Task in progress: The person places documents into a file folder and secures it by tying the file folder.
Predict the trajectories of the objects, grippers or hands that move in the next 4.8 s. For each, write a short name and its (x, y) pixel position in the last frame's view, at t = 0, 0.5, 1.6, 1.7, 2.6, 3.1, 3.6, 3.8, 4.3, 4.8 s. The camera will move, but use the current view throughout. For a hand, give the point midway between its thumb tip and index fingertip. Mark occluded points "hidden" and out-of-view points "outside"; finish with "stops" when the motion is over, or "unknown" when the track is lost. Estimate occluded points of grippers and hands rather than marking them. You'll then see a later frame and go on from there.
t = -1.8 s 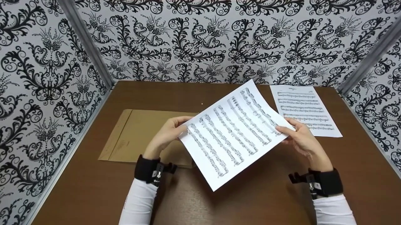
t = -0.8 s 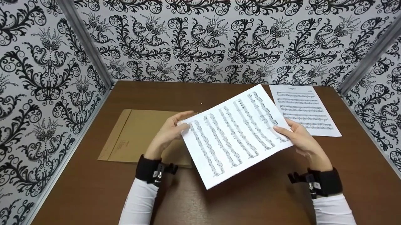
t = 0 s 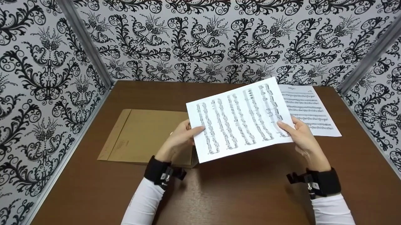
sheet music page with dense notes: (239, 121) (234, 122) (236, 134) (237, 136) (237, 135) (237, 135) (238, 137) (238, 137) (239, 140) (239, 141)
left hand: (207, 126) (205, 124) (204, 127) (206, 128) (203, 130) (191, 131) (191, 135) (194, 135) (198, 141) (198, 142)
right hand: (279, 121) (273, 123) (272, 127) (272, 127) (266, 132) stops

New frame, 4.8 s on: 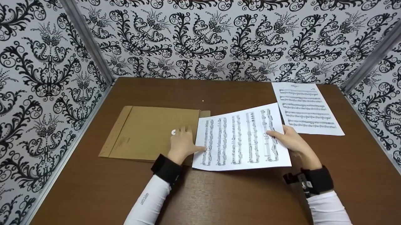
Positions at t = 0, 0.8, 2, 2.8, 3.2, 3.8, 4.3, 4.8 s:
sheet music page with dense notes: (241, 139) (237, 136) (230, 134) (223, 133) (219, 134) (216, 133) (213, 133) (211, 133)
right hand: (267, 132) (263, 131) (254, 131) (240, 130) (233, 130) (226, 129) (221, 129) (217, 128)

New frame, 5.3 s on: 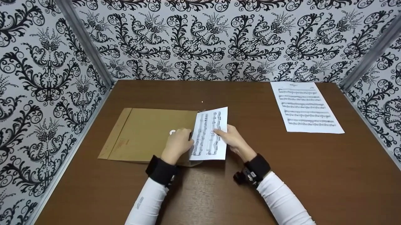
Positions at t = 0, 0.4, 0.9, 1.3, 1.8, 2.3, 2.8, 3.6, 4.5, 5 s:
sheet music page with dense notes: (209, 134) (208, 134) (207, 135) (208, 135) (207, 135) (205, 136) (202, 135) (200, 136) (198, 137) (195, 136)
right hand: (214, 129) (211, 128) (211, 128) (215, 128) (219, 134) (215, 136) (209, 135) (205, 136) (199, 138) (196, 138)

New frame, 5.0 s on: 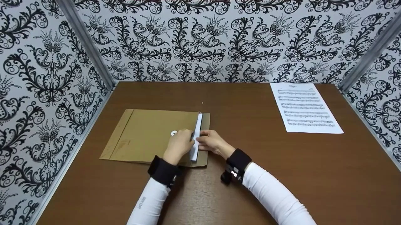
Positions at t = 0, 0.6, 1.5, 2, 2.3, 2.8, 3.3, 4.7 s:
left hand: (193, 142) (192, 141) (192, 139) (192, 140) (192, 139) (193, 137) (194, 141) (222, 144)
right hand: (197, 139) (193, 139) (191, 138) (191, 138) (192, 137) (199, 138) (208, 136) (281, 128)

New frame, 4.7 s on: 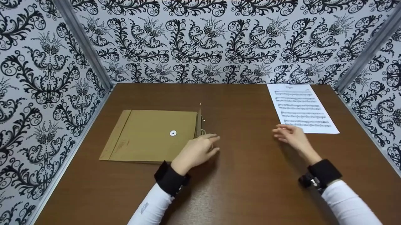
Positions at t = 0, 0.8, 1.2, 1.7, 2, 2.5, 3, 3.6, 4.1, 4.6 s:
sheet music page with title: (301, 108) (301, 108) (301, 107) (301, 108) (298, 110) (285, 114) (271, 120) (258, 127) (251, 133) (248, 137)
left hand: (220, 144) (230, 156) (231, 157) (232, 159) (231, 158) (230, 157) (229, 153) (229, 153) (230, 155) (229, 157)
right hand: (278, 129) (315, 128) (317, 131) (314, 132) (312, 135) (301, 138) (287, 145) (272, 158) (262, 168) (259, 174)

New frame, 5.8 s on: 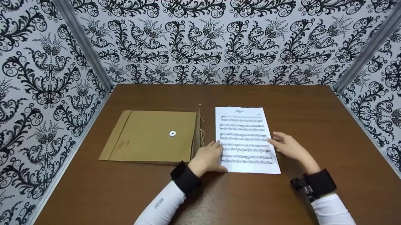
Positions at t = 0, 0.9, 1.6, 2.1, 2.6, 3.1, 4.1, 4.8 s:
sheet music page with title: (245, 139) (245, 139) (245, 138) (245, 136) (246, 131) (251, 125) (249, 118) (242, 121)
left hand: (225, 161) (225, 161) (225, 160) (225, 161) (225, 161) (224, 154) (223, 136) (209, 124)
right hand: (271, 138) (271, 130) (267, 136) (267, 134) (268, 132) (274, 128) (271, 124) (260, 127)

